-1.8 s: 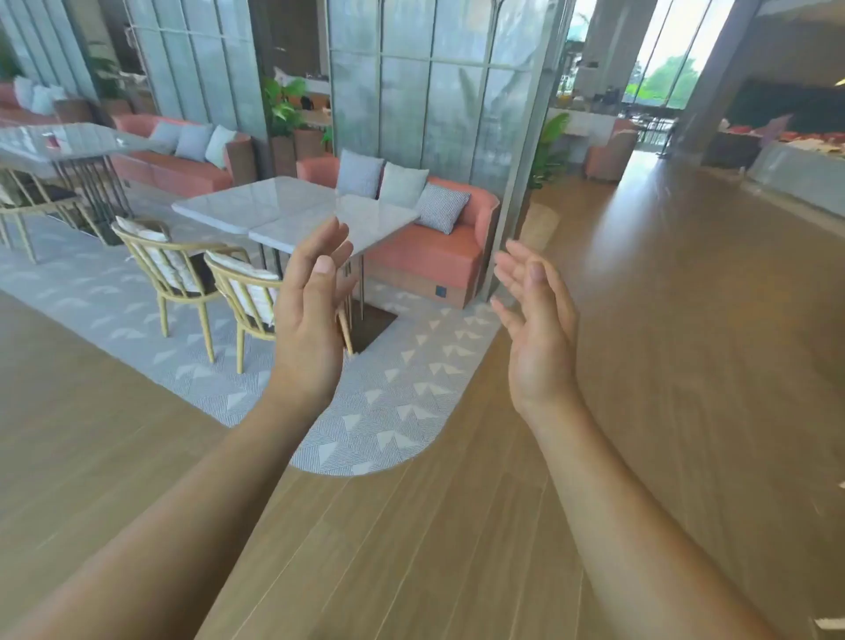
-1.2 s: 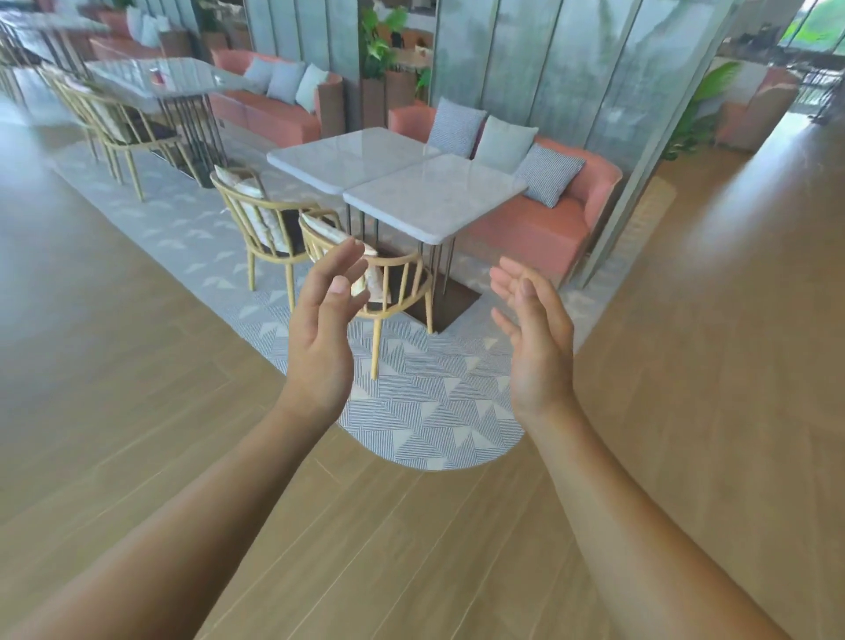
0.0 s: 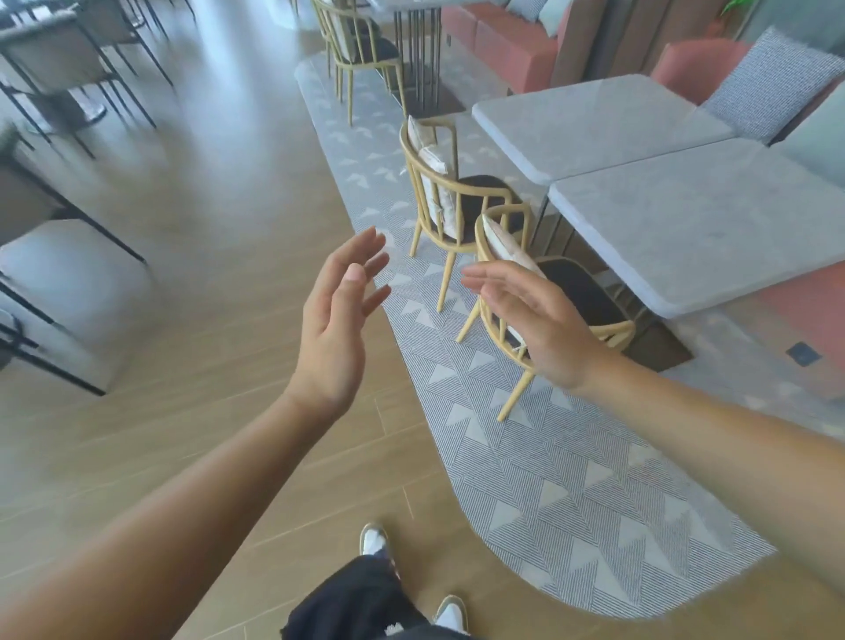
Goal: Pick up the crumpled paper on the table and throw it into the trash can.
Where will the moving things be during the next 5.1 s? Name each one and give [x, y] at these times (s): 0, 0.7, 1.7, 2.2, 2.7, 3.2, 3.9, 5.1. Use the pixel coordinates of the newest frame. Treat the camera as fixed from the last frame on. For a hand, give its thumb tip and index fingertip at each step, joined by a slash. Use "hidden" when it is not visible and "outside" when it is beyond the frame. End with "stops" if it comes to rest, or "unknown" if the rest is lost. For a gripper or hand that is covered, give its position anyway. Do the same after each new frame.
left hand: [353, 262]/[374, 229] [304, 110]/[321, 102] outside outside outside outside outside outside
right hand: [480, 287]/[456, 275] [390, 112]/[387, 112] outside outside outside outside outside outside

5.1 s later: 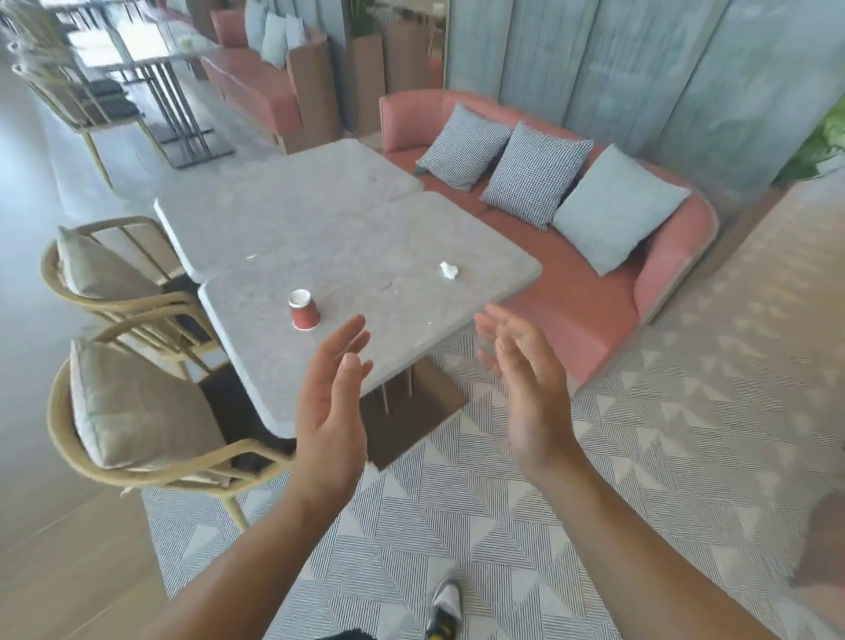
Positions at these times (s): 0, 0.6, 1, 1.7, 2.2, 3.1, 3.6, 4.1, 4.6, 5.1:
crumpled white paper: [449, 271] [449, 271] [449, 271] [449, 271] [450, 267] [495, 229] [620, 198] [769, 204] outside outside
left hand: [345, 351]/[362, 318] [443, 212]/[448, 204] [451, 151]/[455, 149] [453, 184]/[453, 167] [439, 240]/[439, 227] [469, 213]/[475, 198] [582, 184]/[592, 172] [722, 193]/[732, 181] outside outside
right hand: [503, 326]/[484, 303] [534, 196]/[520, 196] [519, 140]/[511, 140] [485, 167]/[479, 169] [458, 269]/[443, 263] [492, 232]/[490, 222] [614, 204]/[618, 190] [763, 210]/[771, 196] outside outside

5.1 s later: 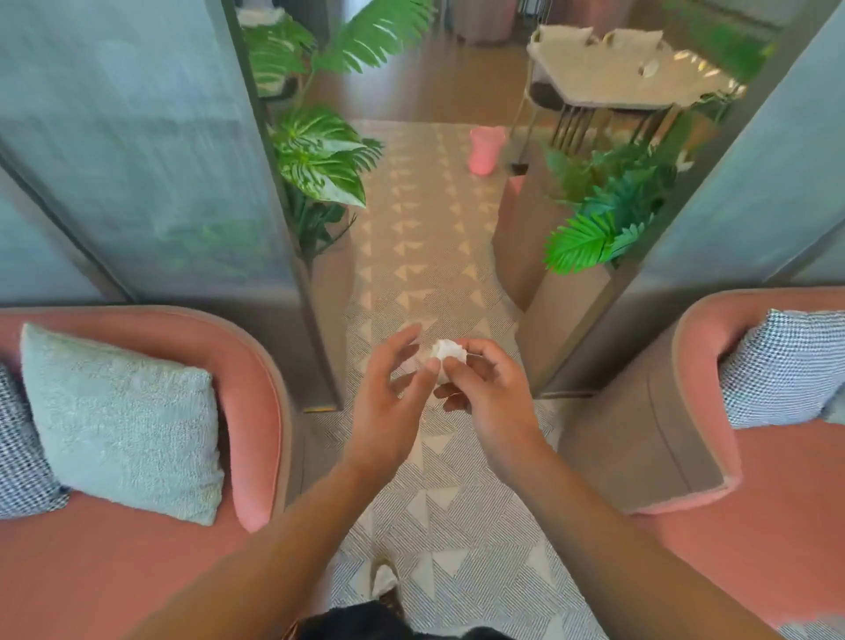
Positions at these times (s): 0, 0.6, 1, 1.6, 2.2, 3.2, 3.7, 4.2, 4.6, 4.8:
crumpled white paper: [448, 354] [495, 184] [510, 122] [506, 64] [504, 47] [505, 33] [505, 63] [496, 124] [490, 153] [483, 155]
left hand: [430, 359]/[425, 327] [483, 164]/[476, 154] [501, 100]/[499, 92] [500, 43]/[502, 36] [499, 23]/[502, 17] [499, 0]/outside [499, 19]/[500, 17] [489, 79]/[488, 82] [483, 112]/[483, 113] [482, 116]/[482, 116]
right hand: [445, 359]/[445, 347] [497, 176]/[498, 168] [514, 109]/[515, 103] [508, 40]/[506, 44] [507, 25]/[509, 20] [507, 8]/[508, 7] [508, 38]/[511, 37] [498, 103]/[498, 100] [491, 134]/[492, 131] [490, 135]/[490, 132]

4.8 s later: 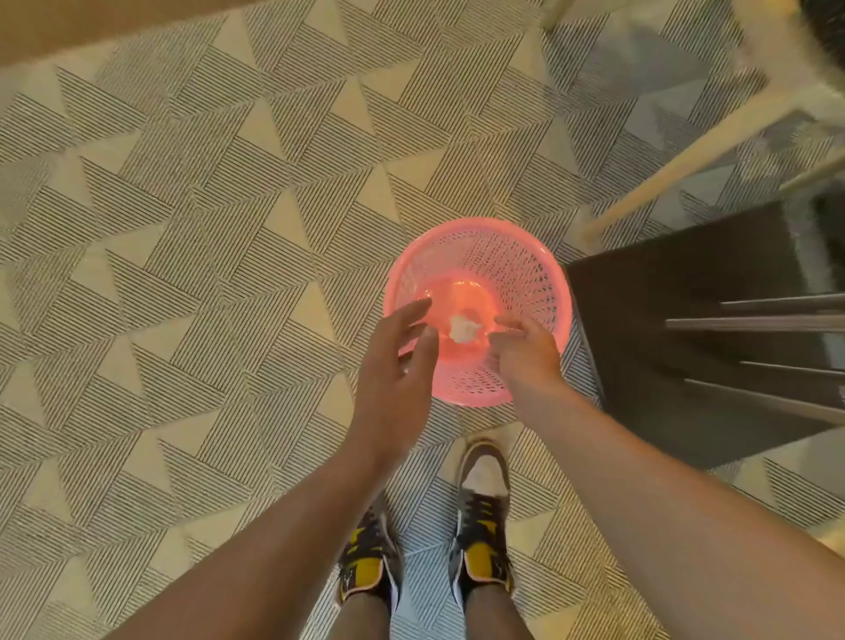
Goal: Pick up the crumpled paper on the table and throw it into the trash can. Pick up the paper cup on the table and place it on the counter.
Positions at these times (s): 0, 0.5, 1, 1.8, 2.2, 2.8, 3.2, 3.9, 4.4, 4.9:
left hand: [428, 329]/[429, 298] [378, 204]/[382, 158] unknown
right hand: [491, 338]/[489, 320] [529, 164]/[492, 164] unknown

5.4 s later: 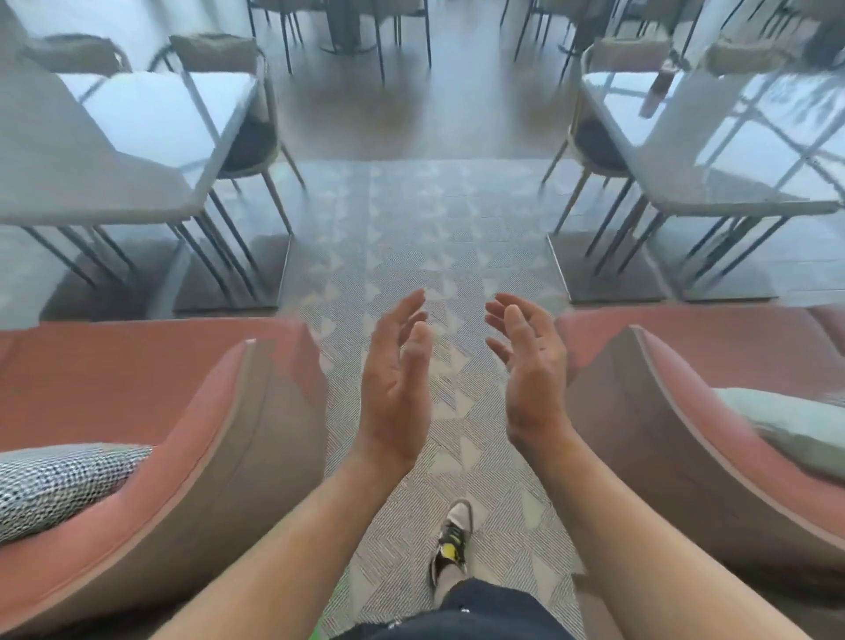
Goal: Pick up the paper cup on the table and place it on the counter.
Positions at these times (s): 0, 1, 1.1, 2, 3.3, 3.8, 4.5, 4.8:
red paper cup: [661, 82] [661, 82] [661, 82] [661, 82] [664, 86] [704, 74] [674, 76] [638, 103]
left hand: [419, 322]/[424, 290] [536, 38]/[540, 39] [545, 29]/[549, 27] outside [667, 84]/[673, 81] [705, 71]/[716, 67] [676, 62]/[683, 80] [639, 75]/[653, 105]
right hand: [509, 310]/[494, 297] [575, 38]/[568, 42] [586, 28]/[579, 34] [702, 10]/[700, 13] [714, 41]/[719, 54] [725, 45]/[734, 55] [658, 74]/[655, 108] [633, 90]/[635, 119]

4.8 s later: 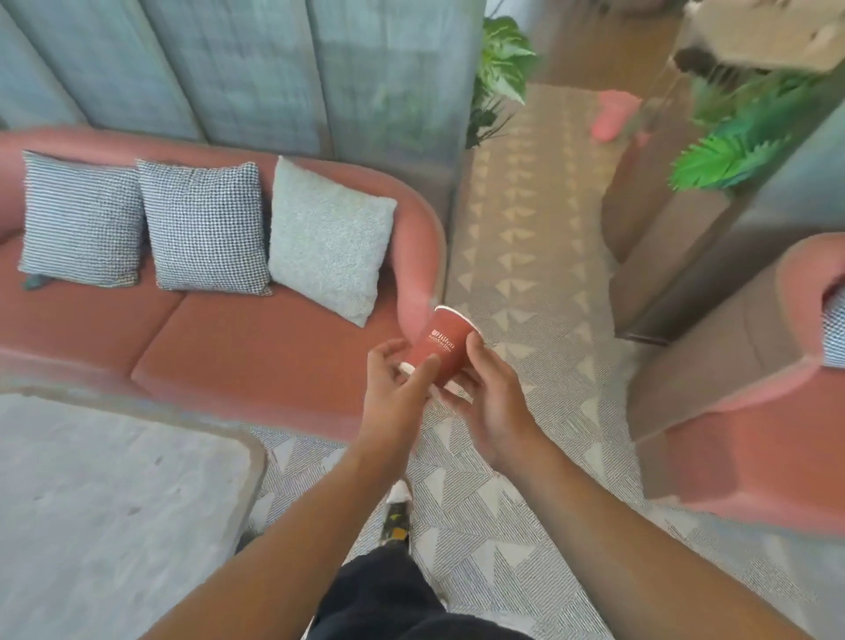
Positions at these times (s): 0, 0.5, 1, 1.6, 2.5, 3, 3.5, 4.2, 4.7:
red paper cup: [440, 346] [543, 219] [611, 167] [691, 95] outside outside outside outside outside
left hand: [440, 358]/[412, 342] [511, 215]/[509, 204] [592, 157]/[588, 163] [659, 92]/[661, 92] outside outside outside outside outside
right hand: [464, 337]/[443, 342] [544, 196]/[530, 213] [599, 146]/[608, 163] [678, 83]/[692, 91] outside outside outside outside outside

